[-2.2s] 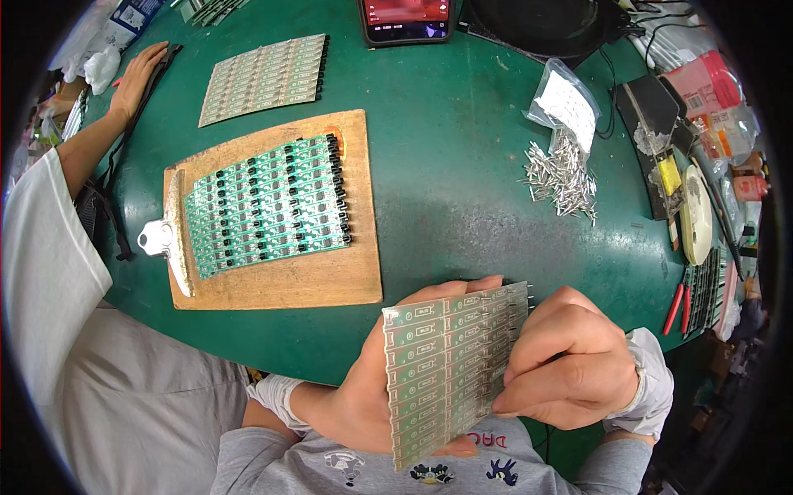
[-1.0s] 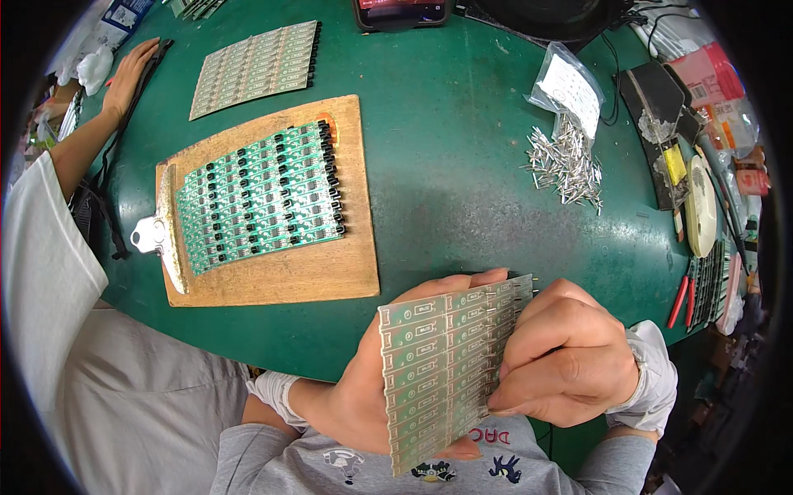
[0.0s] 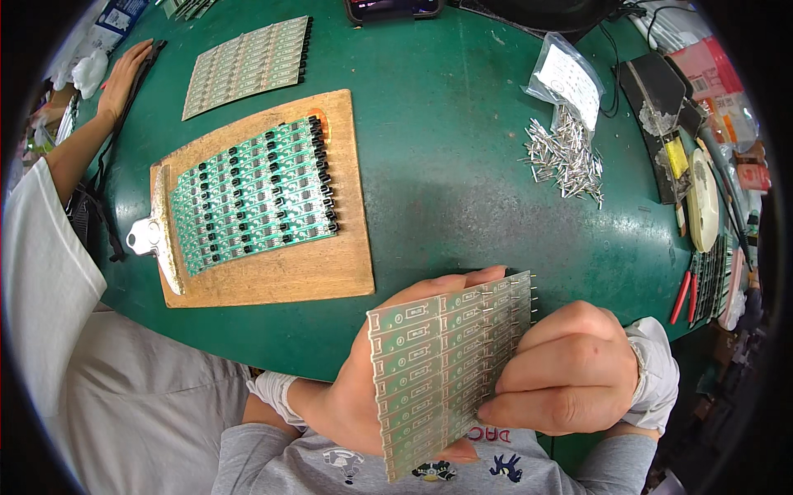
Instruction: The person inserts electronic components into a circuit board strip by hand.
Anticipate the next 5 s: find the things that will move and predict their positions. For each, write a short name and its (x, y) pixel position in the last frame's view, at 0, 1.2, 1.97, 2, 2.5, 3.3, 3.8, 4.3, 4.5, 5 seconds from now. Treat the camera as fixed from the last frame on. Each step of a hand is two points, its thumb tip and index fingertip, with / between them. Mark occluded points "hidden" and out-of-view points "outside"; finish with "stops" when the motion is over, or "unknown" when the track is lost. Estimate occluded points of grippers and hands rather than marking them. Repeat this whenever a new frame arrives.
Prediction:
green circuit board panel: (445, 366) (514, 357) (523, 369) (523, 370) (526, 368) (516, 368) (514, 371) (511, 371) (514, 368) (512, 376)
small silver electronic component: hidden hidden hidden hidden hidden hidden hidden (559, 235) (548, 229) (551, 272)
left hand: (457, 472)/(456, 268) (470, 443)/(461, 269) (466, 447)/(459, 271) (466, 448)/(461, 274) (471, 447)/(474, 275) (454, 454)/(451, 295) (454, 457)/(461, 301) (453, 457)/(463, 303) (452, 456)/(468, 298) (454, 465)/(480, 293)
right hand: (504, 394)/(486, 410) (539, 401)/(560, 308) (576, 187)/(566, 138) (574, 183)/(564, 136) (563, 176)/(557, 146) (570, 184)/(564, 157) (573, 179)/(580, 164) (554, 242)/(578, 236) (553, 233)/(566, 224) (554, 277)/(568, 258)

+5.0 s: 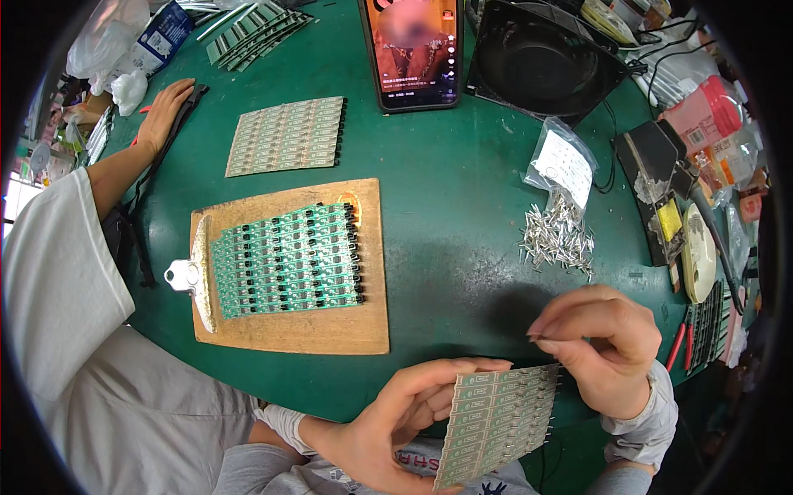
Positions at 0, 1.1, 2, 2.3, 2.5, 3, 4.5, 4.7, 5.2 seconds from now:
small silver electronic component: (535, 339) (499, 376) hidden hidden hidden hidden hidden hidden hidden
left hand: outside/(474, 356) (440, 487)/(455, 366) (447, 488)/(465, 370) outside/(471, 373) (440, 485)/(444, 359) (452, 494)/(475, 364) outside/(466, 374) (446, 494)/(468, 365) outside/(465, 382)
right hand: (539, 342)/(549, 328) (500, 384)/(511, 367) (521, 398)/(508, 375) (550, 342)/(539, 310) (555, 297)/(551, 270) (555, 327)/(552, 295) (497, 402)/(506, 376) (498, 406)/(506, 381) (519, 407)/(502, 392)

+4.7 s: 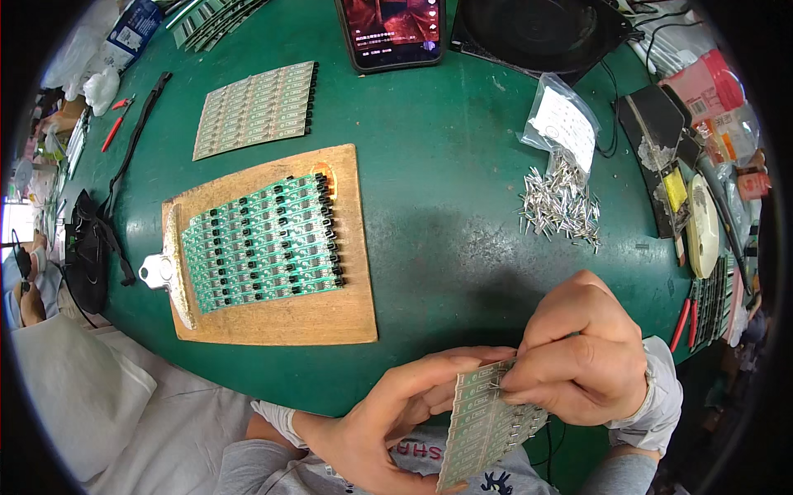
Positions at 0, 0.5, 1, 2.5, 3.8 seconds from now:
green circuit board panel: (488, 421) (486, 416) (502, 405) (484, 416) (498, 408)
left hand: (449, 490)/(466, 356) outside/(464, 378) (454, 485)/(464, 351) (459, 488)/(441, 347) (452, 493)/(440, 351)
right hand: (501, 397)/(510, 372) (524, 395)/(506, 382) (568, 263)/(564, 233) (495, 396)/(500, 376) (592, 267)/(588, 239)

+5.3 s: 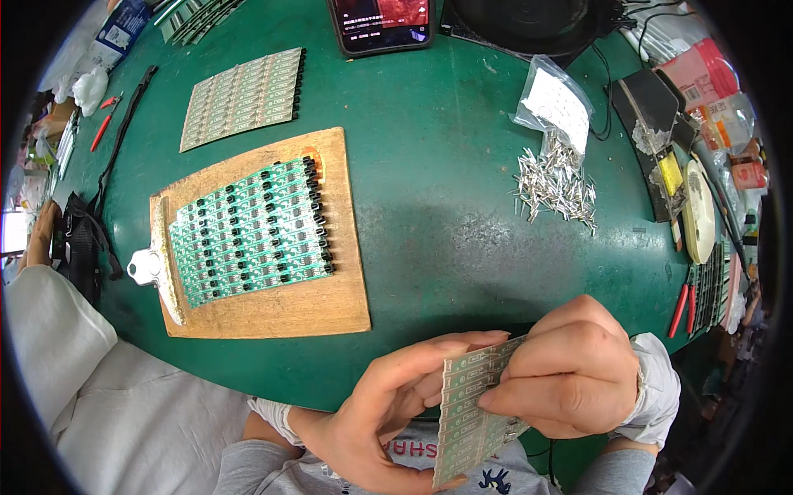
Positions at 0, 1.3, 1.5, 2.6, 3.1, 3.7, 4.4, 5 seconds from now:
green circuit board panel: (478, 406) (500, 397) (492, 400) (481, 406) (481, 406) (480, 406) (500, 397) (490, 399)
left hand: (474, 492)/(440, 341) (458, 472)/(446, 329) (465, 482)/(448, 332) (472, 484)/(431, 336) unknown
right hand: (509, 390)/(491, 391) (558, 307)/(550, 269) (539, 375)/(533, 354) (522, 409)/(503, 396) (519, 406)/(503, 397) (518, 408)/(498, 399) (561, 251)/(551, 225) (537, 356)/(540, 353)

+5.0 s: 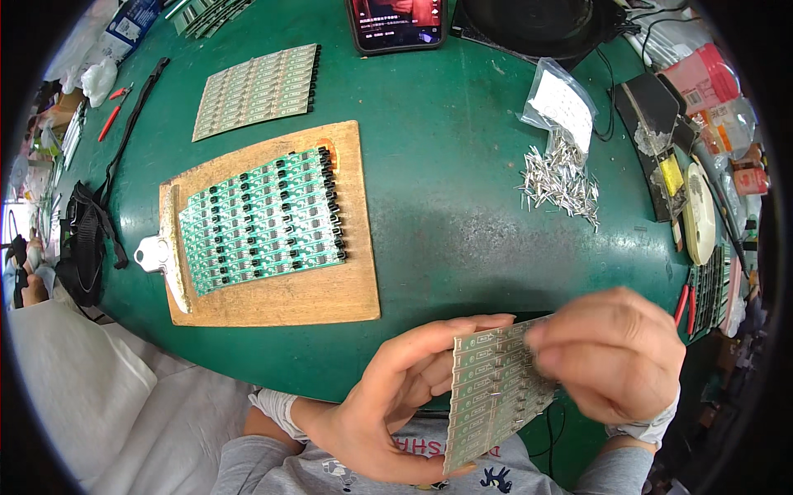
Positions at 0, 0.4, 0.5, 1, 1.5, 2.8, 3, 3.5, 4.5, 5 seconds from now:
left hand: (469, 476)/(462, 318) (481, 486)/(464, 323) (484, 489)/(461, 325) (490, 472)/(436, 318) (491, 489)/(459, 325) (468, 464)/(462, 302) (469, 461)/(463, 307) (469, 464)/(440, 293) (485, 463)/(449, 294) (490, 464)/(444, 297)
right hand: (544, 346)/(547, 340) (509, 406)/(502, 398) (509, 406)/(503, 398) (513, 403)/(505, 396) (520, 414)/(503, 405) (587, 234)/(582, 208) (567, 221)/(559, 191) (569, 215)/(567, 196) (497, 406)/(498, 385) (497, 408)/(498, 388)

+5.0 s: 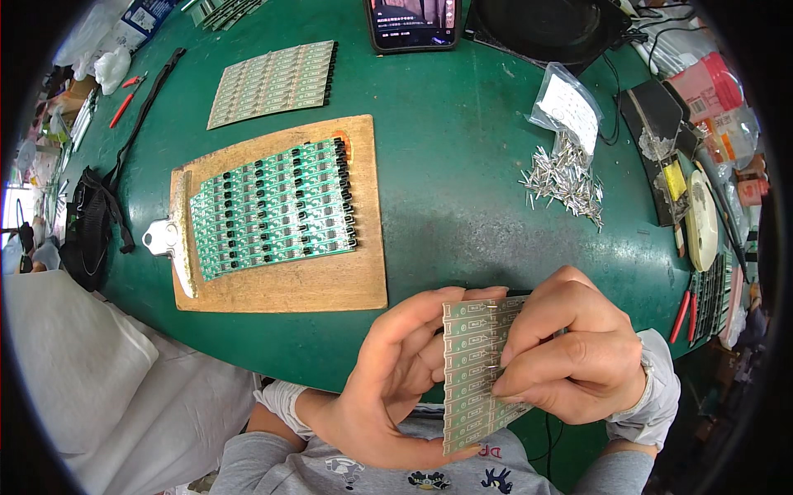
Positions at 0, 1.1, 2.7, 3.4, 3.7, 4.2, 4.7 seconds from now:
left hand: (491, 460)/(451, 286) (475, 451)/(455, 283) unknown
right hand: (500, 401)/(502, 379) (577, 257)/(573, 230) (569, 218)/(566, 195) (567, 231)/(563, 206) (555, 239)/(552, 217) (559, 317)/(566, 293) (498, 409)/(499, 390)

